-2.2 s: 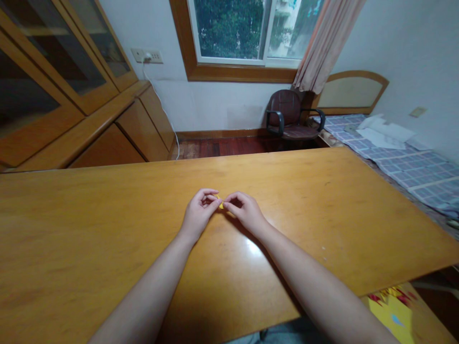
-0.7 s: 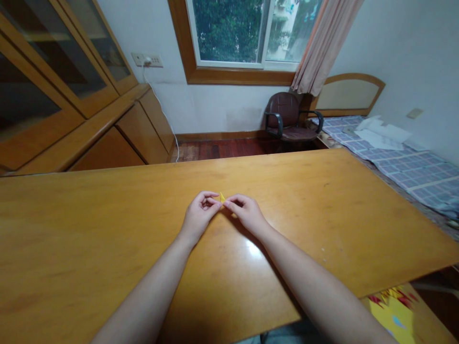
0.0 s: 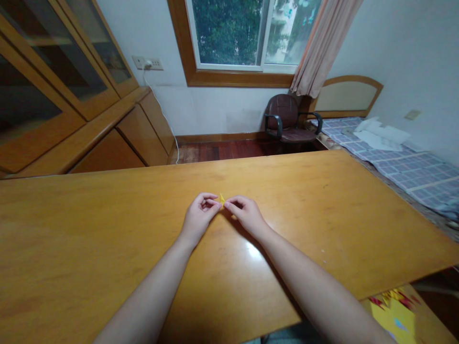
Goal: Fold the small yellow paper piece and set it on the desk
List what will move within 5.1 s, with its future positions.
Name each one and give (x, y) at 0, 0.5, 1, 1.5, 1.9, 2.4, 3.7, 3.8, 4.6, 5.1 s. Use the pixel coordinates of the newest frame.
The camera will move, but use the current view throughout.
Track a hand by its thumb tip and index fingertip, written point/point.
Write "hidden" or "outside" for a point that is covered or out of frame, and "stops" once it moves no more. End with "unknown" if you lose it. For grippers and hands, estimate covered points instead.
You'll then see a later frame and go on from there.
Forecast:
left hand: (221, 205)/(216, 199) (222, 204)/(216, 198) (224, 206)/(221, 206) (224, 206)/(221, 207) (225, 207)/(222, 207) (225, 208)/(222, 208) (224, 209)/(221, 209) (223, 208)/(221, 210) (226, 211)/(224, 214) (226, 210)/(225, 212)

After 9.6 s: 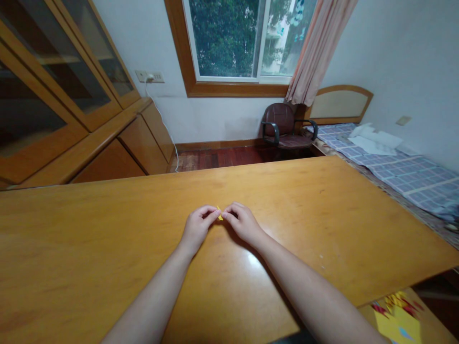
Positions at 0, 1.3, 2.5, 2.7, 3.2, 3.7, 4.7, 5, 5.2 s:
small yellow folded paper: (220, 215) (225, 212) (225, 206) (224, 205) (225, 207) (226, 209) (221, 208) stops
right hand: (223, 214)/(223, 218) (229, 208)/(230, 216) (229, 206)/(226, 203) (226, 210)/(224, 203) (229, 205)/(224, 205) (229, 206)/(224, 208) (224, 214)/(225, 211) stops

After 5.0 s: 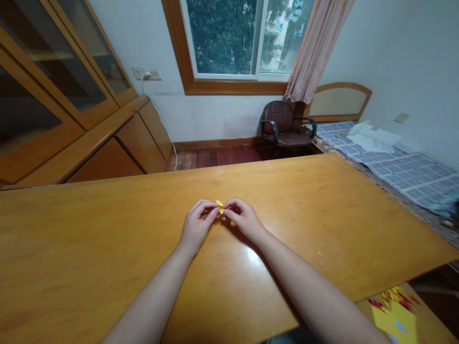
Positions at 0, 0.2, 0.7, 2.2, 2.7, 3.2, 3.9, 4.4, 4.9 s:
right hand: (224, 212)/(224, 209) (225, 211)/(224, 209) (225, 211)/(226, 210) (230, 209)/(227, 209) (230, 208)/(228, 209) (231, 205)/(230, 202) (228, 207)/(226, 207) (228, 206)/(228, 202) (228, 207)/(226, 201)

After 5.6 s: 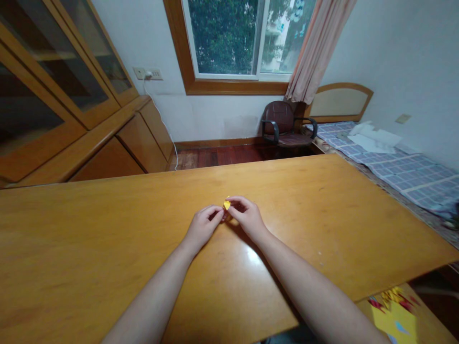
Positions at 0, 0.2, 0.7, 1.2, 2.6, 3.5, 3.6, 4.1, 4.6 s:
left hand: (224, 212)/(225, 217) (223, 212)/(225, 217) (223, 213)/(223, 215) (224, 215)/(223, 215) (220, 213)/(224, 212) (220, 211)/(220, 211) stops
right hand: (227, 208)/(226, 201) (229, 207)/(227, 201) (230, 207)/(227, 202) (229, 207)/(228, 201) (226, 211)/(227, 209) (226, 211)/(225, 212) stops

